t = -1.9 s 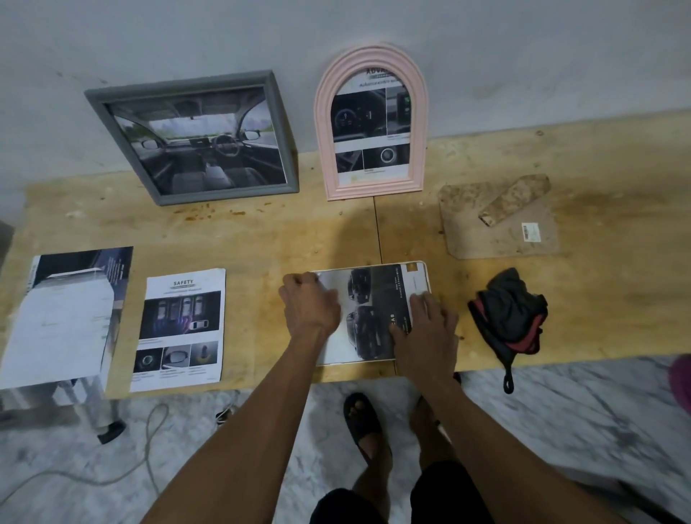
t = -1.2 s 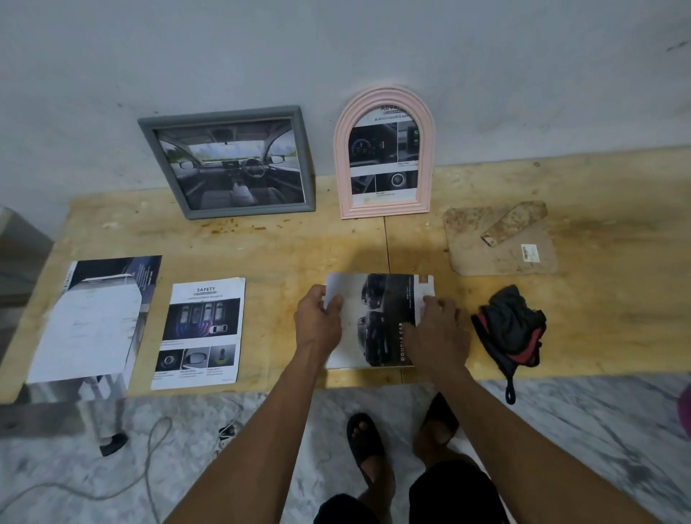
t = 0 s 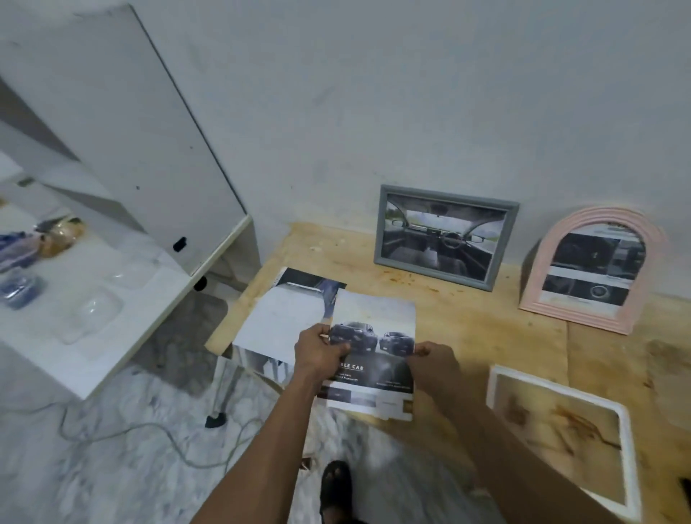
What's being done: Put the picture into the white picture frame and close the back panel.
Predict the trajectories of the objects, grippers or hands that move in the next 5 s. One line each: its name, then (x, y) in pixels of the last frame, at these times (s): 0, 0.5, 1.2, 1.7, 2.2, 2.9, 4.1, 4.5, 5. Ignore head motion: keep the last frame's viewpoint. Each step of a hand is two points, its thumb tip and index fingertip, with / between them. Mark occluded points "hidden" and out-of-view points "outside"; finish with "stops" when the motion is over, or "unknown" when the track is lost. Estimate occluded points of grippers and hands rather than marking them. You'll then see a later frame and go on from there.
dark pickup trucks brochure page: (368, 353) (288, 331) (285, 328) stops
yellow truck picture with safety page on reverse: (366, 359) (366, 359) (366, 359) (361, 359) (363, 361) (451, 418) (554, 435) (551, 434) (550, 430)
left hand: (348, 351)/(340, 343) (273, 325)/(265, 311) (275, 324)/(264, 305) (340, 345)/(332, 334) (345, 349)/(338, 342) (443, 359)/(437, 350) (507, 418)/(488, 394) (516, 422)/(487, 387) (528, 447)/(493, 386)
right hand: (408, 366)/(404, 363) (311, 339)/(313, 335) (314, 333)/(315, 330) (384, 369)/(403, 369) (386, 367)/(390, 369) (484, 385)/(483, 385) (618, 467)/(632, 463) (619, 462)/(640, 461) (599, 463)/(624, 441)

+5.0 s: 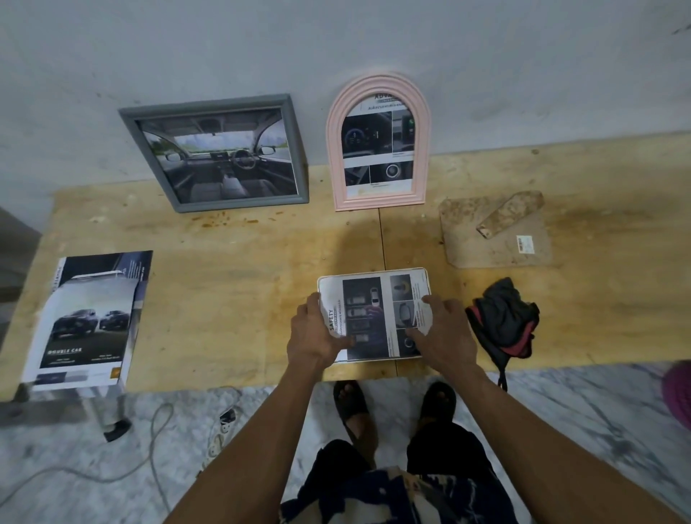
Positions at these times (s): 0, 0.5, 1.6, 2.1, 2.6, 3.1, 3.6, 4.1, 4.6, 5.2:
yellow truck picture with safety page on reverse: (376, 316) (374, 315) (340, 313) (340, 313) (340, 313) (340, 313) (340, 313) (340, 313) (340, 313) hidden
brown back panel with stand: (497, 231) (497, 231) (481, 235) (480, 239) (460, 249) (398, 309) (421, 310) (401, 313) (386, 314) (375, 316)
left hand: (357, 341)/(322, 299) (356, 343)/(323, 296) (472, 239)/(452, 238) (493, 214)/(470, 233) (449, 249)/(421, 239) (379, 333)/(348, 317) (325, 324)/(313, 307) (324, 326)/(321, 307) (323, 326)/(319, 310) (345, 326)/(329, 320)
right hand: (409, 328)/(425, 301) (406, 335)/(422, 301) (544, 243)/(564, 231) (548, 231)/(550, 232) (524, 220)/(531, 237) (433, 292)/(467, 289) (448, 298)/(471, 300) (423, 295)/(454, 296) (406, 297)/(439, 299) (399, 304)/(422, 311)

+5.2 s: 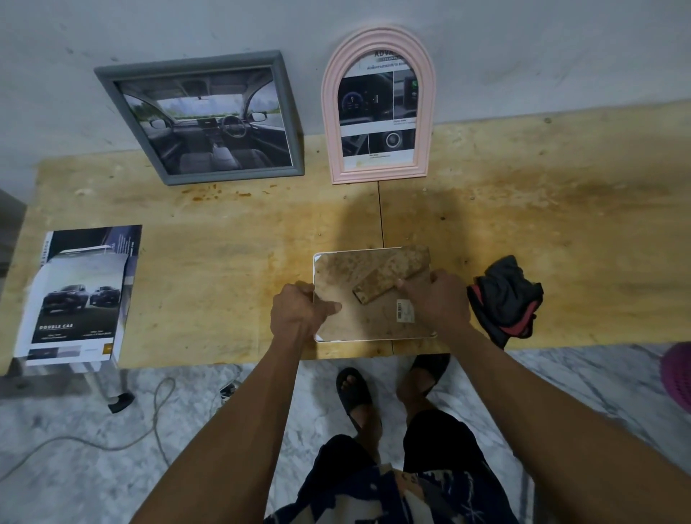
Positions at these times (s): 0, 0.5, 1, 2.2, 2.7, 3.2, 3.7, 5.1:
yellow truck picture with safety page on reverse: hidden hidden hidden hidden hidden hidden (380, 250) (389, 286)
white picture frame: (367, 296) (367, 296) (367, 296) (367, 296) (371, 293) (373, 279) (383, 242) (386, 287)
brown back panel with stand: (373, 294) (373, 294) (374, 294) (375, 293) (371, 294) (373, 263) hidden hidden
left hand: (340, 304)/(324, 298) (361, 319)/(324, 306) (372, 330)/(316, 297) (368, 331)/(347, 258) (351, 312)/(326, 307) (328, 260)/(313, 262) (313, 238)/(326, 244) (349, 303)/(350, 289)
right hand: (396, 282)/(420, 290) (402, 312)/(421, 292) (400, 322)/(429, 287) (400, 320)/(403, 262) (399, 315)/(419, 285) (386, 307)/(381, 279) (423, 245)/(414, 240) (434, 287)/(423, 286)

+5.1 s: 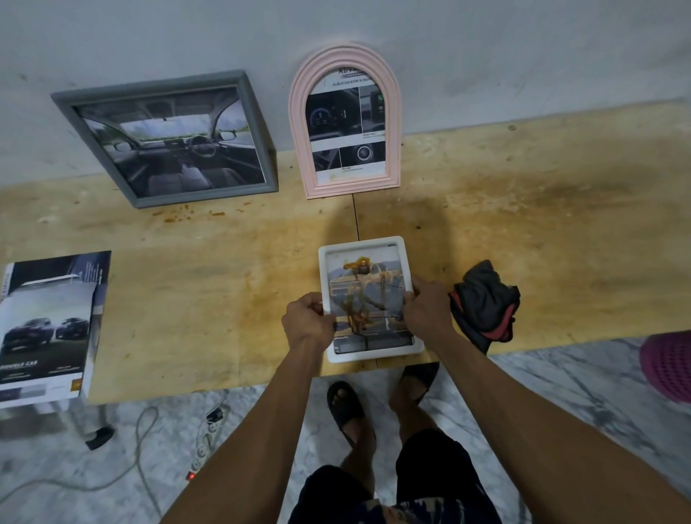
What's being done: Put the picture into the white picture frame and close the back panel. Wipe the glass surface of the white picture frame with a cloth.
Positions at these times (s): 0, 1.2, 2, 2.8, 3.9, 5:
yellow truck picture with safety page on reverse: (367, 299) (363, 317) stops
black and red cloth: (485, 306) (474, 287) (370, 269) (358, 277) (373, 280) (331, 270)
left hand: (330, 319)/(330, 304) (325, 299)/(316, 273) (327, 298)/(317, 271) (324, 297)/(315, 272) stops
right hand: (413, 297)/(403, 297) (467, 288)/(472, 279) (362, 269)/(371, 243) (341, 291)/(336, 271) (388, 267)/(392, 249) (338, 279)/(334, 276)

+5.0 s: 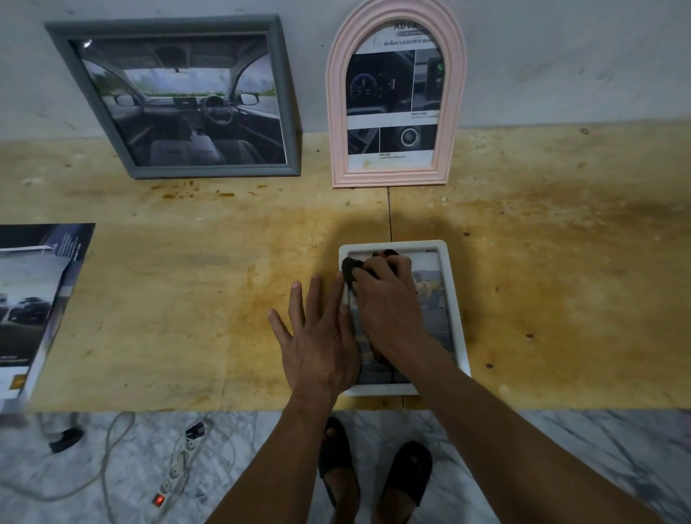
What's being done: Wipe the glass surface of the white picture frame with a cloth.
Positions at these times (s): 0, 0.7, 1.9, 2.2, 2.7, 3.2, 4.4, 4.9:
black and red cloth: (362, 269) (419, 291) (392, 351) (419, 347) (399, 269) (354, 286) (417, 313) (406, 320)
right hand: (363, 286)/(358, 282) (434, 289)/(425, 276) (397, 383)/(387, 377) (418, 367)/(420, 371) (420, 273)/(415, 255) (368, 281)/(362, 279) (426, 328)/(427, 305) (427, 324)/(418, 310)

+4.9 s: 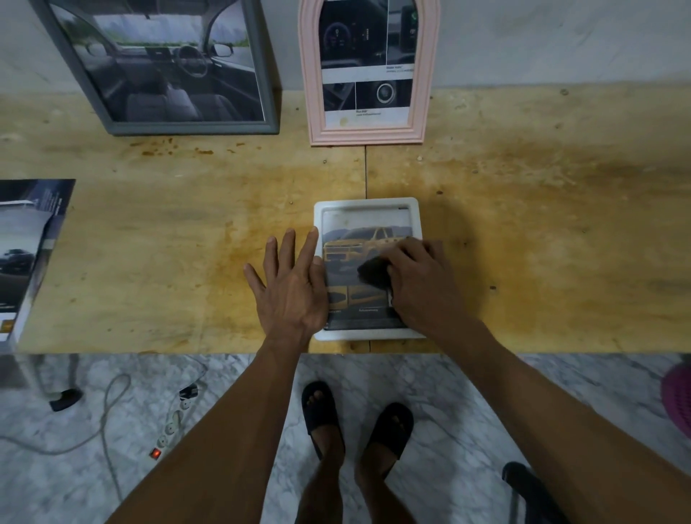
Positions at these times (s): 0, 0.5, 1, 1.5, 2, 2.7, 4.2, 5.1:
yellow truck picture with safety page on reverse: (358, 268) (358, 268) (358, 268) (358, 268) (358, 268) (358, 268) (418, 204) outside
white picture frame: (369, 269) (369, 269) (369, 269) (369, 269) (369, 269) (369, 269) (415, 202) outside
black and red cloth: (376, 272) (336, 316) (335, 313) (375, 319) (454, 269) (476, 268) (473, 307) (473, 307)
left hand: (314, 256)/(309, 228) (316, 257)/(309, 228) (318, 257)/(311, 229) (318, 257)/(311, 229) (316, 257)/(311, 229) (317, 258)/(311, 228) (301, 173)/(326, 189) outside
right hand: (395, 275)/(387, 262) (336, 322)/(325, 312) (347, 305)/(343, 299) (377, 322)/(366, 310) (479, 267)/(470, 267) (470, 284)/(485, 264) (568, 162)/(524, 170) outside

